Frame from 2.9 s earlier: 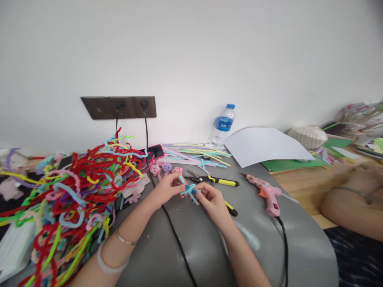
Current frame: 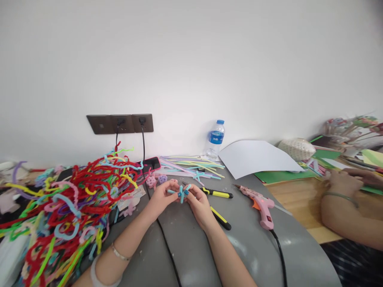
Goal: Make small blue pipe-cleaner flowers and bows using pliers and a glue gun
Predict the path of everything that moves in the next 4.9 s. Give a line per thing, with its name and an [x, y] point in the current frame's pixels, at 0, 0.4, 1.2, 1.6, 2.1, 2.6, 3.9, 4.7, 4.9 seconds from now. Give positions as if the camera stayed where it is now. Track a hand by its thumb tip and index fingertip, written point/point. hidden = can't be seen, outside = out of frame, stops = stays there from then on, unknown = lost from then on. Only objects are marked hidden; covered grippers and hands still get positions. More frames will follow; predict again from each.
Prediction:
left hand: [184, 194]/[180, 189] [183, 194]/[178, 191] [183, 196]/[179, 188] [184, 198]/[179, 191] [184, 197]/[182, 190] [184, 194]/[183, 195] [184, 196]/[180, 194] [186, 197]/[183, 199] [186, 200]/[187, 200]
right hand: [185, 191]/[184, 191] [183, 193]/[184, 194] [185, 191]/[187, 195] [186, 191]/[185, 192] [186, 192]/[186, 194] [188, 193]/[187, 193] [183, 200]/[184, 202] [185, 196]/[186, 197] [187, 195]/[188, 195]

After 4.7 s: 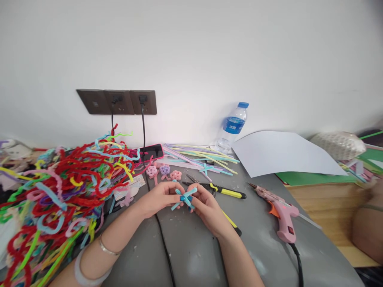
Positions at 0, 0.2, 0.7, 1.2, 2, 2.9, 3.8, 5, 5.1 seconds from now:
light blue pipe-cleaner bow: [184, 198] [185, 199] [186, 195] [186, 194] [184, 189] [184, 190] [183, 188] stops
left hand: [188, 197]/[185, 197] [188, 199]/[190, 198] [188, 194]/[189, 195] [188, 193]/[187, 193] [185, 188]/[185, 185] [186, 189]/[185, 186] [186, 186]/[183, 186] [182, 184]/[183, 173] [181, 181]/[183, 179]
right hand: [187, 195]/[188, 194] [190, 193]/[191, 192] [201, 188]/[198, 186] [201, 192]/[196, 196] [193, 195]/[192, 200] [192, 196]/[189, 199] [194, 192]/[191, 192] [194, 190]/[192, 199] [195, 191]/[193, 199]

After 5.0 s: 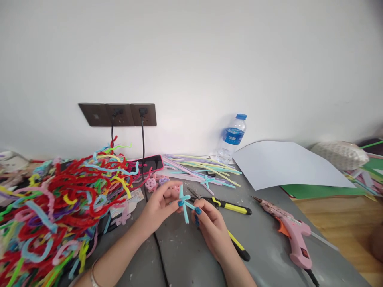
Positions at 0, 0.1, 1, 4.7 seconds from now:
light blue pipe-cleaner bow: [184, 202] [183, 202] [179, 214] [181, 208]
yellow and black pliers: [218, 205] [218, 205] [218, 205] [207, 238]
left hand: [183, 200]/[183, 187] [182, 197]/[184, 195] [180, 214]/[176, 210] [180, 206]/[175, 205]
right hand: [196, 207]/[194, 216] [197, 207]/[195, 217] [193, 213]/[193, 223] [208, 260]/[203, 259]

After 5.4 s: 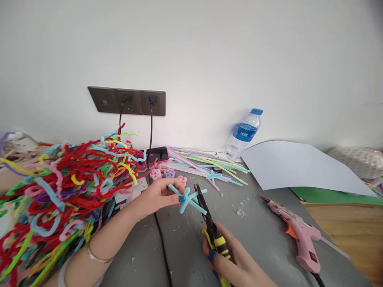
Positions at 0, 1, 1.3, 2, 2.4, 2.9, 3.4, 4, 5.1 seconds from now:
light blue pipe-cleaner bow: [186, 199] [185, 200] [185, 195] [188, 197] [192, 204] [194, 206] [194, 208] [195, 211] [197, 213]
yellow and black pliers: [213, 230] [211, 228] [217, 223] [228, 214] [236, 215] stops
left hand: [186, 198]/[182, 197] [188, 201]/[180, 200] [189, 196]/[183, 194] [190, 197]/[188, 198] [195, 204]/[195, 205] [198, 205]/[194, 206] [197, 202]/[191, 204] [199, 211]/[192, 210] [201, 214]/[197, 215]
right hand: [208, 256]/[207, 247] [202, 249]/[204, 244] unknown

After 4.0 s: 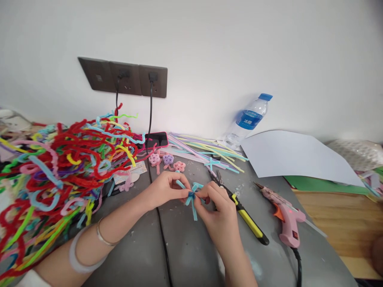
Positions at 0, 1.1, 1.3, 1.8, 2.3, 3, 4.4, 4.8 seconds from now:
light blue pipe-cleaner bow: [192, 194] [194, 195] [194, 192] [193, 195] [197, 192] [203, 191] [200, 188] [202, 190]
pink glue gun: [285, 210] [285, 210] [285, 210] [285, 210] [285, 210] [285, 210] hidden [341, 232]
left hand: [196, 193]/[189, 192] [197, 196]/[193, 197] [198, 192]/[194, 196] [195, 191]/[193, 191] [194, 194]/[196, 189] [193, 191]/[194, 188] [192, 194]/[189, 190] [192, 198]/[188, 194]
right hand: [199, 194]/[200, 205] [202, 191]/[200, 189] [201, 190]/[199, 187] [196, 194]/[194, 187] [202, 190]/[199, 189] [206, 190]/[204, 190] unknown

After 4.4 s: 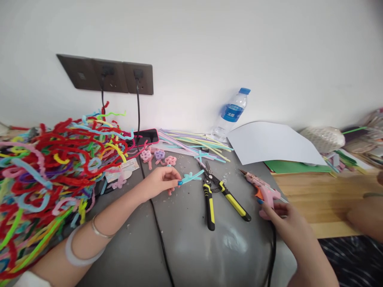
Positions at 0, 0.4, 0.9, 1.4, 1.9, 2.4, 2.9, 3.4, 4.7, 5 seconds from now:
pink glue gun: hidden [304, 202] [235, 209] [225, 206] [224, 206] [224, 206] [225, 205] [226, 204] [282, 189] [274, 186]
left hand: [182, 184]/[180, 182] [183, 188]/[179, 185] [183, 185]/[178, 183] [182, 187]/[178, 184] [182, 186]/[178, 185] [182, 186]/[178, 185] [181, 186]/[178, 185] [182, 186]/[179, 185] [177, 185]/[178, 188] [173, 179]/[174, 181]

